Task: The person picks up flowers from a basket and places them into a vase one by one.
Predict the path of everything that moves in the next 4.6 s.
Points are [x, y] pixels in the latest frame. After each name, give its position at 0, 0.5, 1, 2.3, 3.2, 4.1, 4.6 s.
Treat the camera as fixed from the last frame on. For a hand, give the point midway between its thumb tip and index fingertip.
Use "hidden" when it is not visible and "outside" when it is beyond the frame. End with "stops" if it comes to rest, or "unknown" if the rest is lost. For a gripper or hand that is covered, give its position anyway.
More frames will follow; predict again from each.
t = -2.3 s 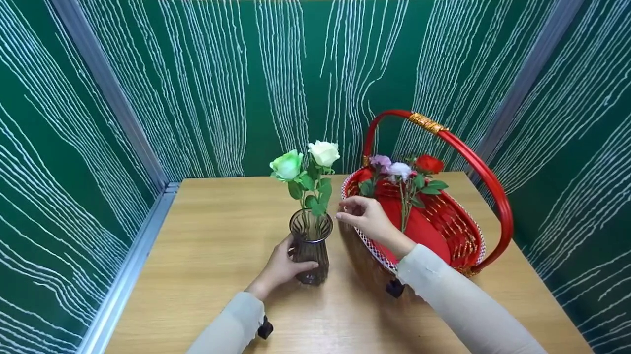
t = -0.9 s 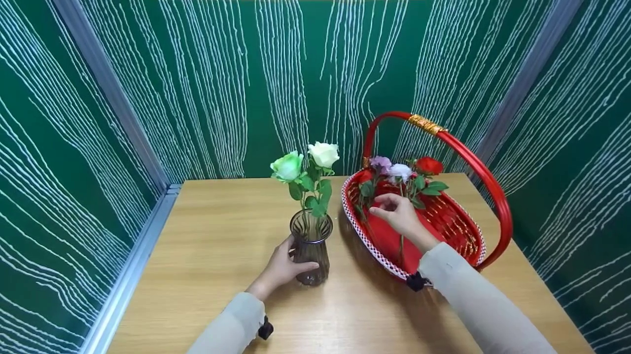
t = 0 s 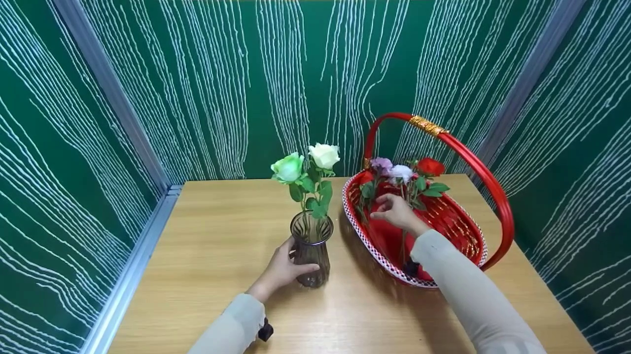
pink carnation: [381, 170] [381, 170] [378, 170] [388, 162] [395, 153] [375, 155] [374, 153]
right hand: [386, 207] [383, 218] [379, 219] [387, 206] [389, 200] [372, 209] [363, 208]

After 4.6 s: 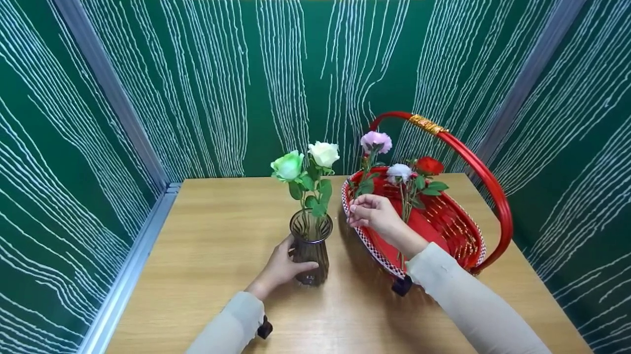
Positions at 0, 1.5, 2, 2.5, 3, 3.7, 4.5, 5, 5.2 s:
pink carnation: [374, 151] [352, 131] [302, 141] [270, 167] [264, 184] [287, 219] stops
right hand: [362, 206] [338, 203] [327, 217] [321, 221] [323, 222] [333, 220] [362, 213] [378, 212] [382, 215]

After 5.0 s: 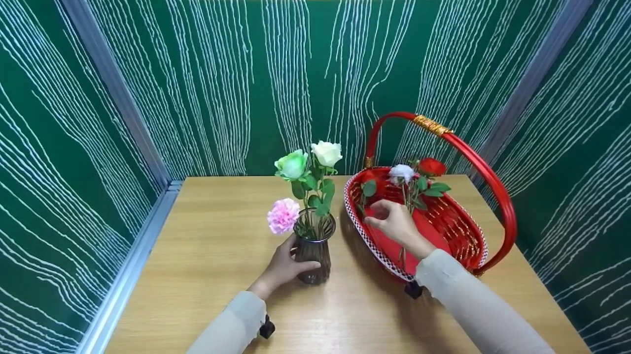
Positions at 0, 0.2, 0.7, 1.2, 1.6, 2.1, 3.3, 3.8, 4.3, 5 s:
red rose: [367, 190] [367, 190] [367, 190] [367, 190] [367, 190] [367, 190] [365, 164] [366, 151] [370, 150] [373, 139]
right hand: [381, 212] [384, 215] [387, 229] [388, 237] [388, 236] [390, 234] [388, 214] [385, 206] [380, 208] [376, 198]

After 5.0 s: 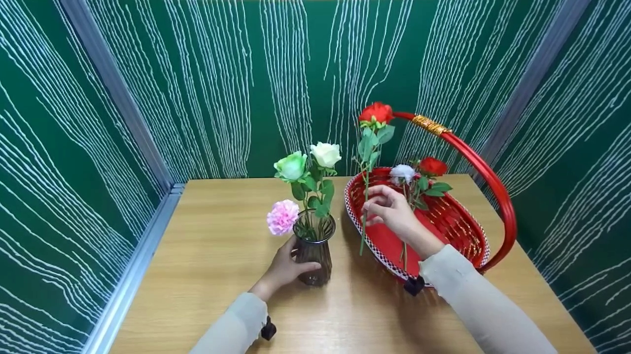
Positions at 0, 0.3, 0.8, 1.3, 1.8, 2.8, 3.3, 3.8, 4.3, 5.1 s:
red rose: [372, 140] [374, 140] [381, 138] [371, 132] [363, 146] [326, 171] [320, 187] stops
right hand: [377, 199] [372, 196] [368, 185] [360, 187] [347, 201] [332, 219] [343, 217] [363, 214] [378, 215] [399, 214]

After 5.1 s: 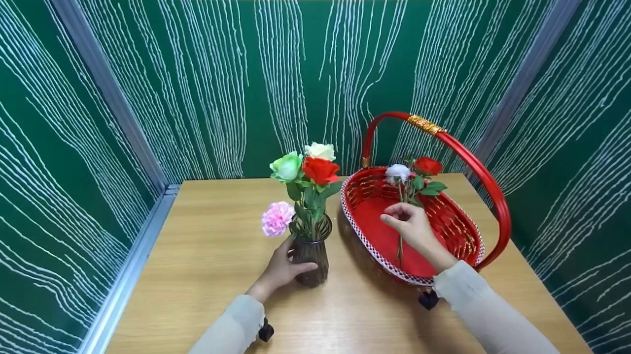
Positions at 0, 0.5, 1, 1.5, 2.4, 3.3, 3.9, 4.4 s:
right hand: [395, 213] [403, 213] [406, 222] [409, 228] [409, 236] [416, 223] [412, 223] [408, 216]

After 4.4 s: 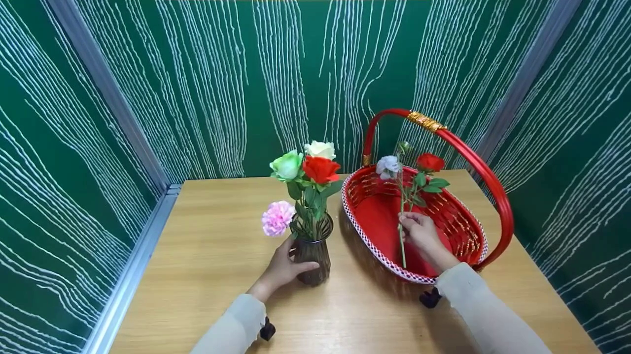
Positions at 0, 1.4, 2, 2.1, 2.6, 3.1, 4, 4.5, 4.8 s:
white flower with bud: [395, 175] [374, 155] [354, 157] [360, 154] [401, 144] [408, 124] [401, 128] [389, 147] [384, 156]
right hand: [411, 214] [384, 223] [376, 225] [374, 224] [376, 210] [374, 187] [360, 187] [351, 196] [348, 204]

